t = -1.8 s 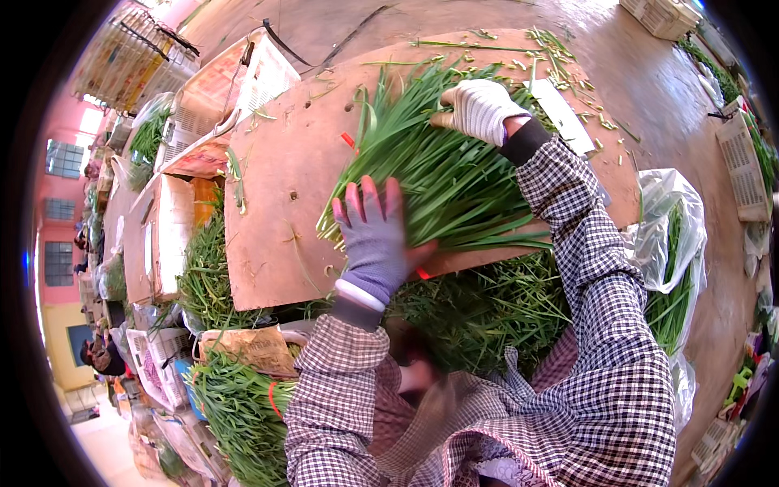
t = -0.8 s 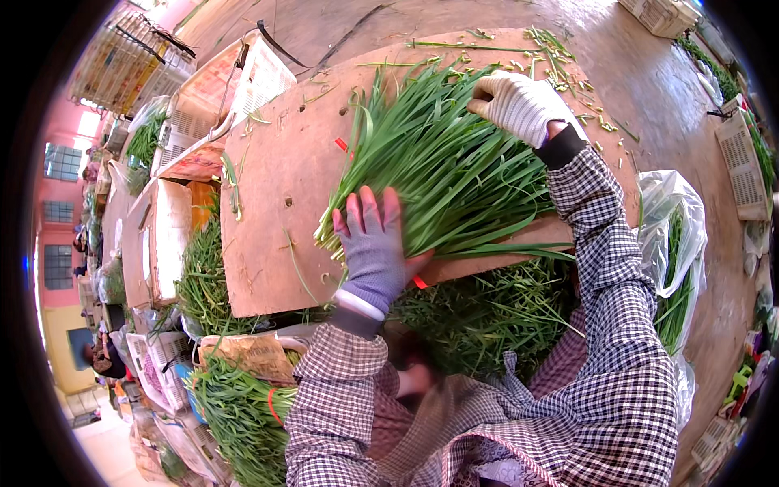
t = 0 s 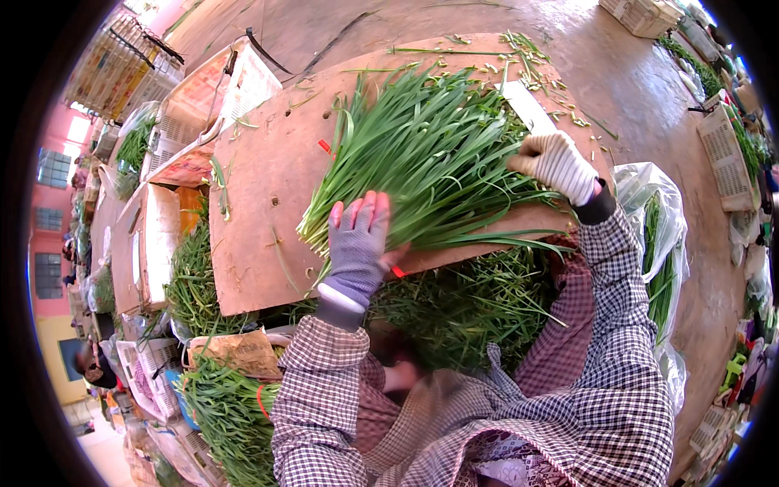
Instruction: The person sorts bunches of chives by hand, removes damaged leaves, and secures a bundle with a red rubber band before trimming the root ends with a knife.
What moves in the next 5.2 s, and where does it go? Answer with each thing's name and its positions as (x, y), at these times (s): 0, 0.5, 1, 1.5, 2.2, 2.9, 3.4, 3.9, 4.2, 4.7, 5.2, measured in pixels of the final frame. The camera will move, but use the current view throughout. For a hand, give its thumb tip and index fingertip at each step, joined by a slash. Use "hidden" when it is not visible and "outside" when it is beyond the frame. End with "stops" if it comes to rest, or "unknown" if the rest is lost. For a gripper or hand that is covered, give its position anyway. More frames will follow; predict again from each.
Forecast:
handful of green chives: hidden hidden hidden hidden hidden hidden hidden hidden (611, 297) (626, 304) (613, 294)
left hand: (409, 244)/(380, 193) (400, 244)/(383, 193) (404, 246)/(386, 193) (405, 249)/(373, 194) (320, 273)/(316, 255) (291, 297)/(280, 275) (372, 334)/(366, 301) (604, 338)/(616, 296) (590, 319)/(593, 293) (623, 328)/(613, 324) (611, 312)/(605, 311)
right hand: (516, 164)/(523, 165) (443, 130)/(448, 126) (427, 142)/(428, 136) (469, 220)/(468, 211) (401, 254)/(403, 244) (371, 230)/(370, 230) (510, 298)/(508, 287) (647, 364)/(650, 359) (643, 347)/(648, 342) (626, 339)/(630, 337) (639, 351)/(636, 347)

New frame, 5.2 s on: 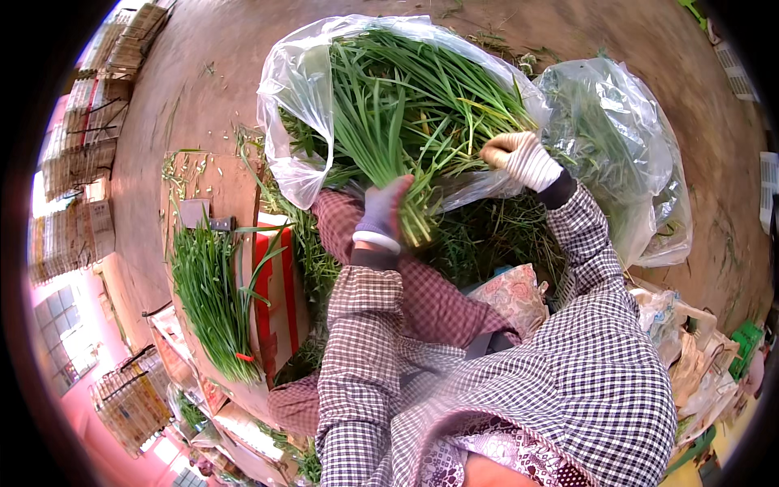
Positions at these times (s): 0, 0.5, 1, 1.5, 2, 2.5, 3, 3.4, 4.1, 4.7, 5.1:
handful of green chives: (385, 164) (369, 172) (356, 185) (374, 175) (390, 208) (367, 162) (134, 244) (138, 204) (267, 418) (345, 429) (339, 434)
left hand: (404, 176)/(406, 178) (386, 185)/(394, 183) (378, 197)/(388, 197) (401, 187)/(408, 189) (408, 261)/(400, 234) (394, 295)/(320, 259) (98, 276)/(97, 238) (133, 210)/(126, 191) (224, 441)/(220, 429) (336, 465)/(330, 457) (326, 464)/(318, 459)
right hand: (486, 155)/(484, 151) (404, 192)/(405, 191) (422, 201)/(420, 192) (430, 205)/(437, 203) (448, 249)/(441, 233) (362, 217)/(351, 186) (197, 266)/(191, 244) (163, 221)/(157, 205) (315, 359)/(320, 347) (351, 380)/(344, 373) (324, 388)/(321, 366)

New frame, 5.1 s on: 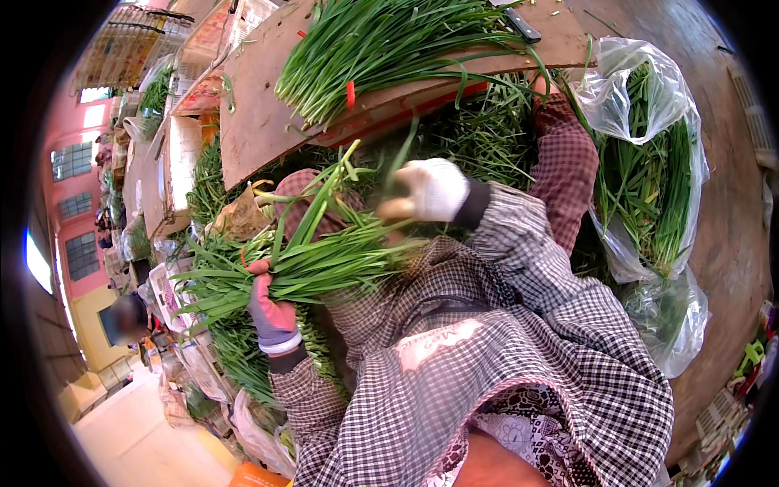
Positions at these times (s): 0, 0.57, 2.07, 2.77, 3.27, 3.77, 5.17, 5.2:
handful of green chives: (319, 262) (314, 275) (322, 268) (316, 268) (319, 263) (317, 259) (299, 214) (301, 216)
left hand: (265, 277)/(262, 262) (267, 289)/(261, 274) (275, 283)/(274, 270) (269, 275)/(267, 262) (271, 267)/(271, 252) (270, 260)/(271, 246) (262, 242)/(255, 227) (262, 242)/(256, 227)
right hand: (391, 212)/(405, 192) (470, 159)/(482, 159) (371, 205)/(372, 201) (427, 181)/(432, 154) (398, 153)/(397, 158) (380, 222)/(367, 214) (348, 214)/(348, 197) (356, 205)/(356, 197)

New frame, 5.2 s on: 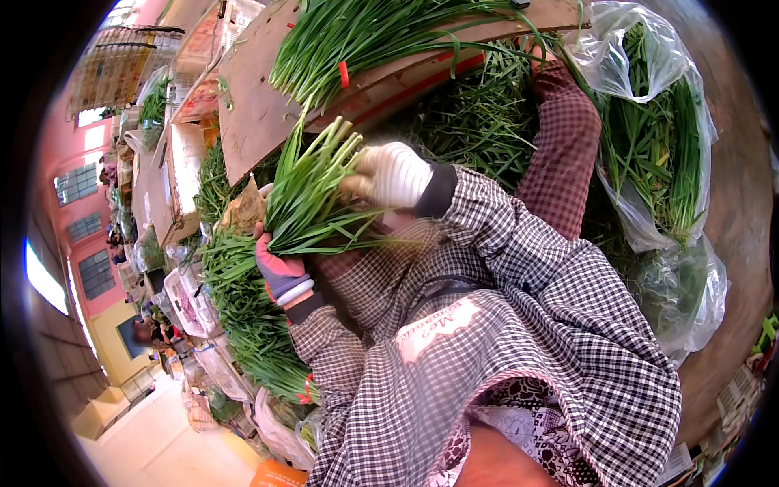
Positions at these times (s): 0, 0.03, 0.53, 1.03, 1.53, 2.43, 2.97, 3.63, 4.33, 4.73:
handful of green chives: (302, 201) (304, 203) (305, 201) (308, 192) (314, 188) (323, 181) (317, 191) (319, 196) (314, 207) (316, 208)
left hand: (266, 232)/(258, 218) (267, 233)/(259, 218) (271, 233)/(269, 218) (280, 225)/(280, 211) (285, 220)/(280, 204) (279, 210)/(282, 195) (277, 214)/(283, 197) (266, 213)/(265, 194) (261, 215)/(257, 193) (260, 224)/(259, 204)
right hand: (346, 191)/(347, 176) (354, 181)/(354, 175) (432, 195)/(430, 152) (366, 203)/(357, 192) (459, 156)/(462, 144) (403, 197)/(394, 186) (381, 149)/(382, 151) (483, 123)/(490, 122) (377, 138)/(372, 139) (481, 133)/(485, 119)

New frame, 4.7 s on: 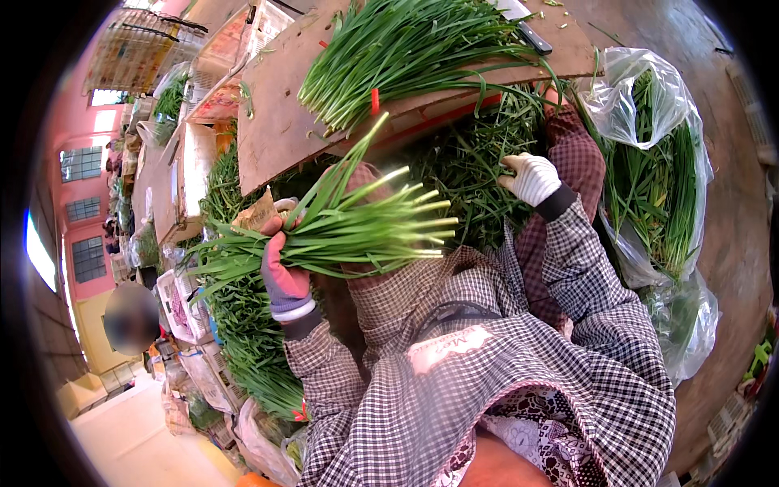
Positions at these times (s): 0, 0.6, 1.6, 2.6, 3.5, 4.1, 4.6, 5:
handful of green chives: (335, 229) (322, 244) (327, 247) (264, 198) (392, 109) (403, 115) (413, 115) (414, 115)
left hand: (278, 237)/(278, 218) (279, 236)/(280, 208) (275, 235)/(278, 210) (273, 186)/(269, 159) (432, 158)/(447, 150) (424, 155)/(448, 140) (429, 159)/(455, 146) (429, 164)/(444, 152)
right hand: (496, 171)/(500, 159) (378, 204)/(382, 194) (404, 198)/(410, 200) (336, 248)/(321, 190) (469, 182)/(473, 183) (450, 246)/(456, 243) (458, 194)/(465, 190) (453, 171)/(466, 162)

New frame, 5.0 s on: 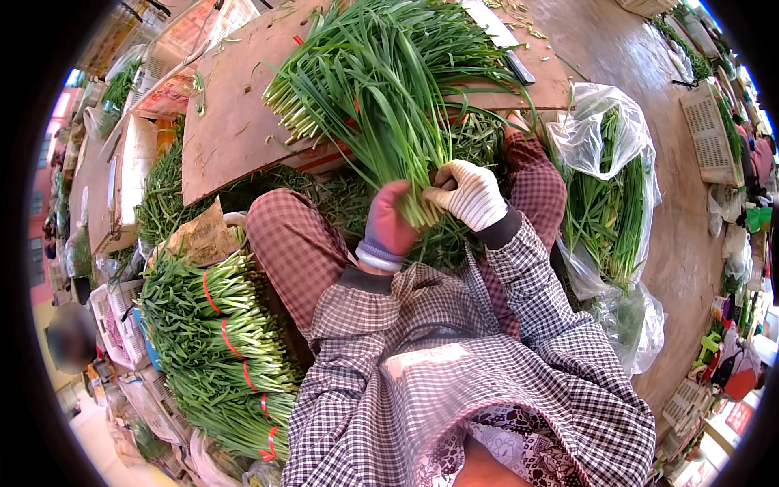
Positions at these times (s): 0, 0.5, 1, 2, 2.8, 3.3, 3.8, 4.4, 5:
handful of green chives: (396, 131) (403, 135) (403, 132) (404, 137) (403, 134) (408, 139) (407, 133) (411, 128) (405, 127)
left hand: (405, 185)/(423, 174) (399, 180)/(427, 172) (397, 174)/(433, 164) (396, 185)/(429, 171) (409, 179)/(436, 177) (414, 181)/(435, 174) (414, 200)/(420, 190) (426, 187)/(437, 176) (424, 186)/(435, 175)
right hand: (427, 194)/(440, 184) (442, 180)/(436, 183) (503, 195)/(503, 188) (447, 175)/(447, 174) (407, 211)/(415, 209) (495, 180)/(505, 183) (433, 210)/(444, 210) (418, 244)/(425, 244) (453, 199)/(452, 202)

